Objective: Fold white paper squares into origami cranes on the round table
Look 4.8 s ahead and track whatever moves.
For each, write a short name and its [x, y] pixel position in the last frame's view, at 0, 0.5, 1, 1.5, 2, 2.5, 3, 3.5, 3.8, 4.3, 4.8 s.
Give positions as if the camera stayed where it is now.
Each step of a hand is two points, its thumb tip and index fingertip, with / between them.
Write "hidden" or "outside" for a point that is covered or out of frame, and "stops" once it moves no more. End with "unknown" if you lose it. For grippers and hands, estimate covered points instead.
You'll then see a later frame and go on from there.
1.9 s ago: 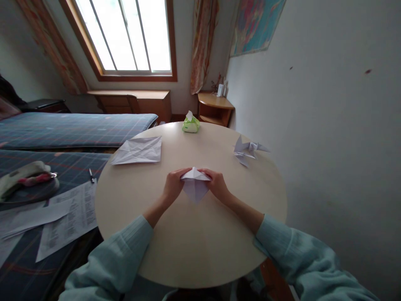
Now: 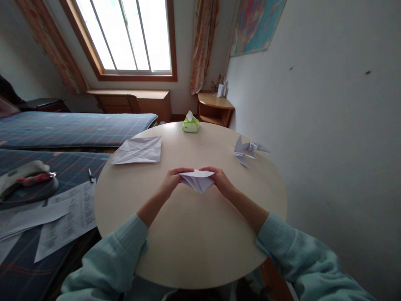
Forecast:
white folded origami paper: [198, 180] [201, 178] [193, 194] [194, 193] [200, 180] [201, 176] [200, 174] [196, 166] [197, 165] [194, 192] [194, 186]
left hand: [185, 178]/[194, 171] [183, 174]/[195, 169] [194, 176]/[192, 181] [192, 175]/[190, 181] [196, 179]/[193, 182] [197, 177]/[195, 179] [203, 186]/[201, 183] [200, 181]/[198, 183] [199, 179]/[196, 184] [193, 177]/[191, 180] [190, 175]/[189, 176]
right hand: [206, 175]/[199, 172] [210, 174]/[203, 170] [206, 186]/[196, 185] [204, 173]/[202, 171] [206, 169]/[208, 177] [208, 165]/[209, 174] [209, 166]/[209, 174] [209, 165]/[209, 169] [210, 165]/[211, 169] [202, 182]/[205, 184] [204, 176]/[206, 179]

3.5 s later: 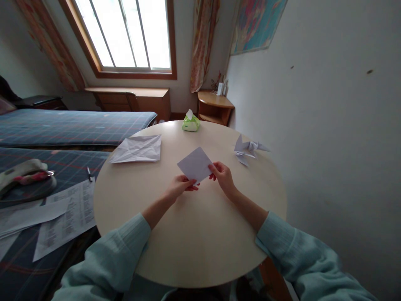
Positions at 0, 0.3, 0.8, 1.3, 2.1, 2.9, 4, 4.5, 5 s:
white folded origami paper: [196, 165] [198, 164] [195, 191] [194, 185] [194, 181] [191, 180] [200, 181] [196, 176] [197, 174]
left hand: [200, 180]/[198, 182] [199, 178]/[196, 183] [193, 176]/[191, 179] [190, 174]/[189, 175] [189, 172]/[187, 173] [185, 171]/[185, 170] [191, 177]/[195, 177] [205, 190]/[206, 180] [207, 188]/[206, 176]
right hand: [209, 164]/[210, 168] [210, 164]/[211, 168] [202, 181]/[205, 183] [204, 175]/[206, 178] [211, 166]/[211, 169] [206, 177]/[207, 168] [208, 174]/[200, 170] [209, 179]/[202, 173] [210, 175]/[207, 175]

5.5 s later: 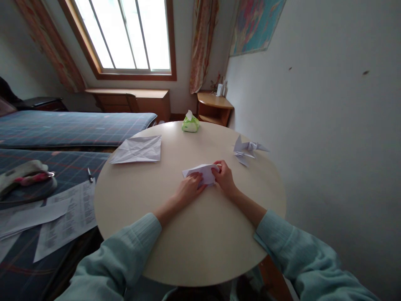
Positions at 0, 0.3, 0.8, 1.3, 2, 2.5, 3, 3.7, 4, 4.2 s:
right hand: [212, 168]/[214, 166] [214, 168]/[215, 163] [213, 169]/[217, 165] [203, 179]/[205, 169] [213, 170]/[219, 174] [208, 173]/[214, 171] [210, 167]/[212, 166] [203, 175]/[205, 170] stops

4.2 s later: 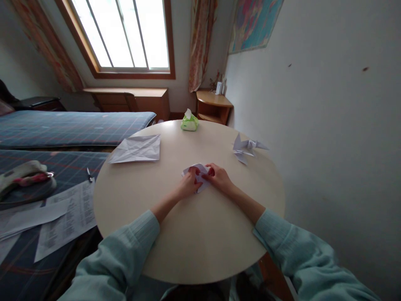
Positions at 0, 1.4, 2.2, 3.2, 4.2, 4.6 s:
white folded origami paper: [199, 174] [199, 177] [197, 176] [197, 182] stops
left hand: [200, 183]/[200, 174] [196, 195]/[202, 192] [200, 196]/[205, 191] [191, 175]/[186, 173] [194, 177]/[191, 172] [194, 179]/[193, 175]
right hand: [203, 176]/[204, 168] [204, 171]/[202, 170] [203, 172]/[200, 169] [202, 172]/[201, 174] [202, 170]/[206, 178] [202, 171]/[204, 178]

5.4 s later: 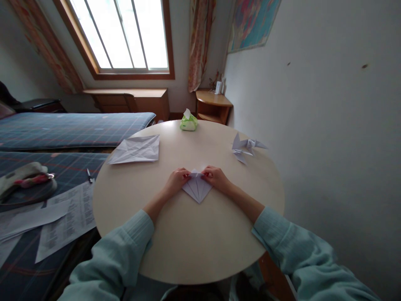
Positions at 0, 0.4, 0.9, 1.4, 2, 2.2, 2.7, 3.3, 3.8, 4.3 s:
white folded origami paper: [198, 186] [198, 186] [197, 184] [197, 184] [198, 184] [198, 184] [198, 184] [200, 184] [200, 184] [193, 173]
left hand: [190, 177]/[193, 178] [190, 177]/[193, 179] [187, 176]/[191, 176] [186, 177]/[192, 178] [190, 181]/[194, 181] [188, 182]/[194, 182] [197, 190]/[197, 179] [196, 195]/[198, 180] [200, 185]/[198, 180] [191, 171]/[192, 171]
right hand: [202, 177]/[201, 178] [202, 177]/[201, 178] [203, 174]/[202, 176] [206, 177]/[202, 177] [205, 177]/[201, 179] [201, 176]/[202, 178] [196, 187]/[201, 178] [203, 176]/[202, 171] [207, 166]/[204, 168] [207, 167]/[205, 163]

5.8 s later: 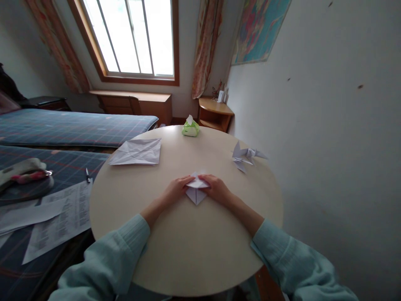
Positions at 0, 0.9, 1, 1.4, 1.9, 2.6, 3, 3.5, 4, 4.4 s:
left hand: [189, 185]/[198, 179] [186, 180]/[190, 181] [186, 180]/[190, 180] [184, 180]/[184, 178] [184, 181]/[182, 181] [190, 182]/[188, 184] [186, 184]/[184, 187] [183, 183]/[185, 183] [191, 182]/[183, 188] [185, 183]/[184, 187]
right hand: [200, 187]/[197, 178] [203, 184]/[194, 179] [202, 184]/[194, 178] [206, 182]/[198, 176] [200, 182]/[195, 176] [198, 185]/[194, 174] [198, 187]/[195, 173] stops

